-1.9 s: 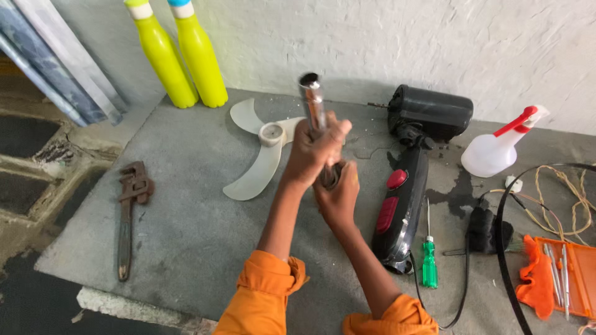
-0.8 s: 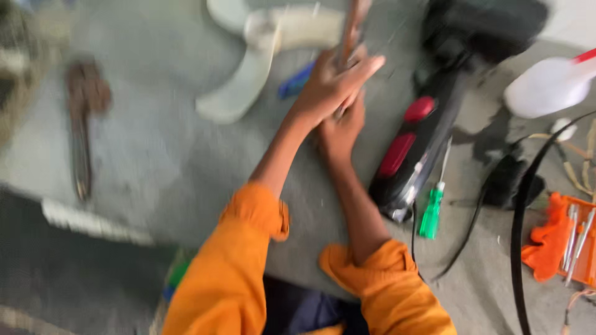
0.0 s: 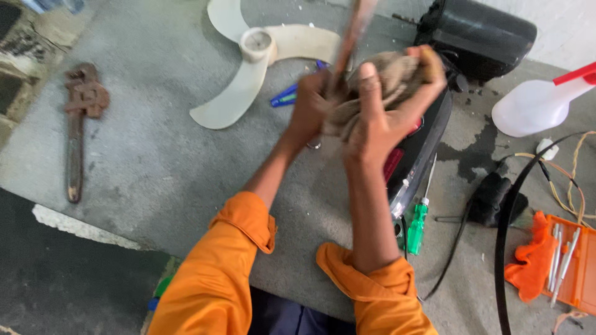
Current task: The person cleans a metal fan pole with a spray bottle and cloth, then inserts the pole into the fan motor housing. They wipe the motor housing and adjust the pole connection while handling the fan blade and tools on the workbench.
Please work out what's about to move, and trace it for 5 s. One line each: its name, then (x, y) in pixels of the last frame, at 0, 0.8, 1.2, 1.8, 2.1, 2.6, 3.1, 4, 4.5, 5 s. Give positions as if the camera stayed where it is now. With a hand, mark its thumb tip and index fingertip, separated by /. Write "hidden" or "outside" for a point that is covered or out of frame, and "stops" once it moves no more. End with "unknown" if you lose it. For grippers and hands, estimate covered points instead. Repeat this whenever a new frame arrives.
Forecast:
chrome metal fan pole: (339, 70) (408, 73) (435, 130) (442, 147) (445, 142) (452, 131) outside outside (238, 45) (236, 56)
brown cleaning cloth: (374, 91) (463, 98) outside outside outside outside (370, 129) (314, 174) stops
white spray bottle with red trigger: (538, 104) (538, 104) (538, 104) (538, 104) (538, 104) (538, 104) (538, 104) (530, 136) (513, 171) (552, 212)
left hand: (353, 88)/(345, 91) (366, 121)/(349, 127) (380, 145)/(367, 145) (376, 151)/(362, 149) (380, 144)/(364, 146) (379, 140)/(364, 142) (310, 45)/(316, 53) (205, 18)/(219, 25) (222, 53)/(226, 41) (218, 54)/(223, 48)
right hand: (367, 70)/(421, 53) (411, 91)/(446, 64) outside (550, 151)/outside (589, 148)/outside outside (350, 154)/(372, 94) (518, 109)/(545, 93) (482, 146)/(451, 98) (416, 139)/(438, 137)

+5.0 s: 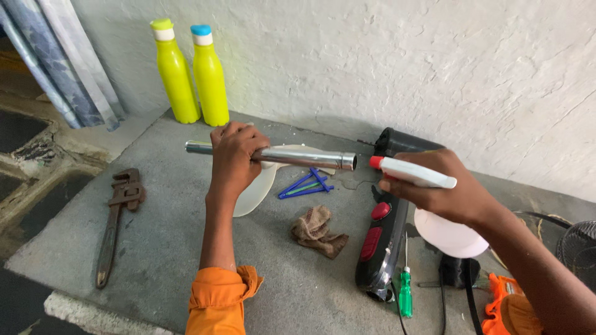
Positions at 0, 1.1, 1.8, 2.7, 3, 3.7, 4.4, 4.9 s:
chrome metal fan pole: (272, 154) (279, 157) (280, 159) (283, 159) (283, 159) (283, 152) (240, 118) (218, 123)
white spray bottle with red trigger: (447, 219) (450, 228) (445, 231) (430, 235) (428, 236) (465, 221) (436, 212) (436, 212)
left hand: (260, 153)/(266, 150) (265, 155)/(275, 150) (269, 157)/(276, 153) (270, 161)/(280, 151) (272, 160)/(279, 153) (269, 150)/(269, 151) (277, 138)/(271, 139) (244, 119)/(241, 122)
right hand: (379, 186)/(390, 189) (378, 199)/(392, 195) (380, 201)/(389, 196) (367, 199)/(378, 198) (368, 199)/(375, 198) (466, 175)/(465, 162) (451, 212)/(483, 201) (307, 255)/(295, 228)

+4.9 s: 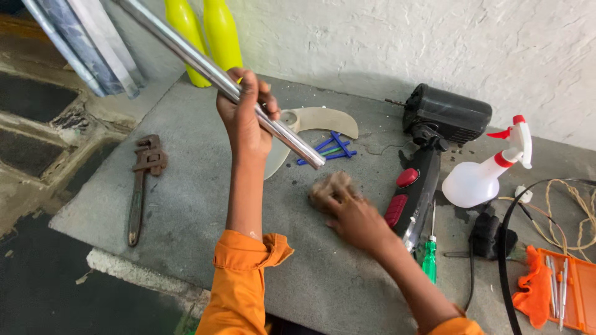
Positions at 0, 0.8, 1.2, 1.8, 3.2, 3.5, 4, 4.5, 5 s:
chrome metal fan pole: (222, 82) (259, 105) (263, 85) (278, 124) (286, 105) (267, 105) (270, 112) (309, 132) (282, 114)
brown cleaning cloth: (332, 191) (357, 172) (342, 216) (310, 202) stops
left hand: (252, 76)/(249, 80) (264, 79)/(259, 92) (292, 84)/(279, 84) (248, 99)/(269, 104) (265, 104)/(278, 100) (268, 103)/(273, 104) (273, 103)/(279, 103) (287, 99)/(300, 103) (280, 104)/(270, 106)
right hand: (328, 223)/(315, 196) (357, 174)/(366, 179) (346, 181)/(333, 182) (317, 209)/(319, 194) stops

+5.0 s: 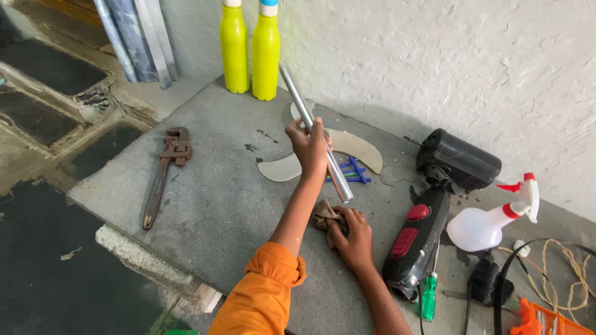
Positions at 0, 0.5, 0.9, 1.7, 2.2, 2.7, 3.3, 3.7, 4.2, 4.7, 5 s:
chrome metal fan pole: (315, 133) (329, 132) (325, 139) (358, 116) (373, 173) (394, 180) (339, 128) (367, 111) (368, 135) (336, 125) (270, 157)
brown cleaning cloth: (327, 218) (329, 219) (392, 217) (349, 235) (426, 199) (482, 207) (404, 251) (362, 256) (356, 263) (336, 280) (332, 277)
left hand: (316, 124)/(305, 124) (325, 118)/(328, 122) (327, 123)/(326, 129) (358, 146)/(361, 149) (362, 181)/(358, 176) (369, 181)/(359, 179) (362, 137)/(353, 147) (370, 139)/(344, 145) (377, 119)/(380, 146) (343, 138)/(325, 137) (282, 155)/(273, 147)
right hand: (331, 224)/(335, 210) (332, 223)/(336, 211) (406, 214)/(394, 203) (336, 231)/(329, 219) (410, 201)/(430, 187) (447, 186)/(477, 187) (391, 229)/(398, 225) (359, 244)/(365, 229) (379, 246)/(363, 233) (328, 257)/(329, 249) (322, 257)/(323, 248)

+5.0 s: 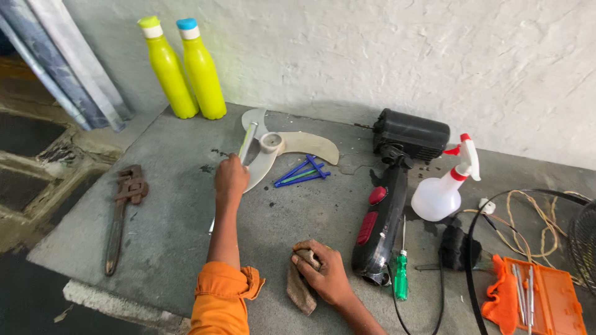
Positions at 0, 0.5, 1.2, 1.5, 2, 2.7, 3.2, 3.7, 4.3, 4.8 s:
chrome metal fan pole: (235, 172) (235, 169) (362, 206) (406, 263) outside outside outside outside outside outside
left hand: (246, 167)/(235, 162) (246, 164)/(237, 162) (368, 194)/(366, 189) (379, 274)/(372, 255) (342, 272)/(349, 248) (361, 261)/(390, 250) (364, 267)/(388, 251) (359, 263)/(385, 249) stops
right hand: (295, 260)/(296, 251) (296, 260)/(297, 249) (340, 250)/(366, 222) (390, 333)/(405, 294) outside outside outside outside outside outside

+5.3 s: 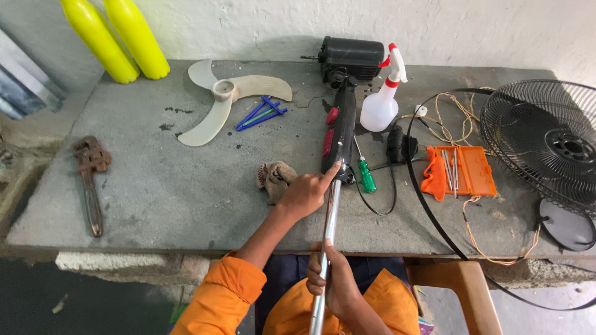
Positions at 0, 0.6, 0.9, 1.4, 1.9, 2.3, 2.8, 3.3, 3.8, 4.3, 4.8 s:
chrome metal fan pole: (326, 251) (326, 245) (328, 244) (319, 253) (308, 250) (302, 246) (301, 245) (299, 244) (295, 244) (297, 243) (300, 242)
left hand: (325, 184)/(339, 160) (357, 154)/(316, 133) (353, 152)/(322, 134) (352, 166)/(322, 148) (332, 186)/(317, 167) (330, 184)/(314, 164) (324, 178)/(314, 160) stops
right hand: (331, 240)/(314, 248) (332, 269)/(309, 282) (336, 265)/(315, 282) (325, 258)/(316, 269) (342, 186)/(353, 166) (345, 175)/(344, 179) (341, 175)/(345, 169) (338, 175)/(341, 169) (341, 174)/(347, 165) (338, 177)/(347, 164) (336, 177)/(342, 166)

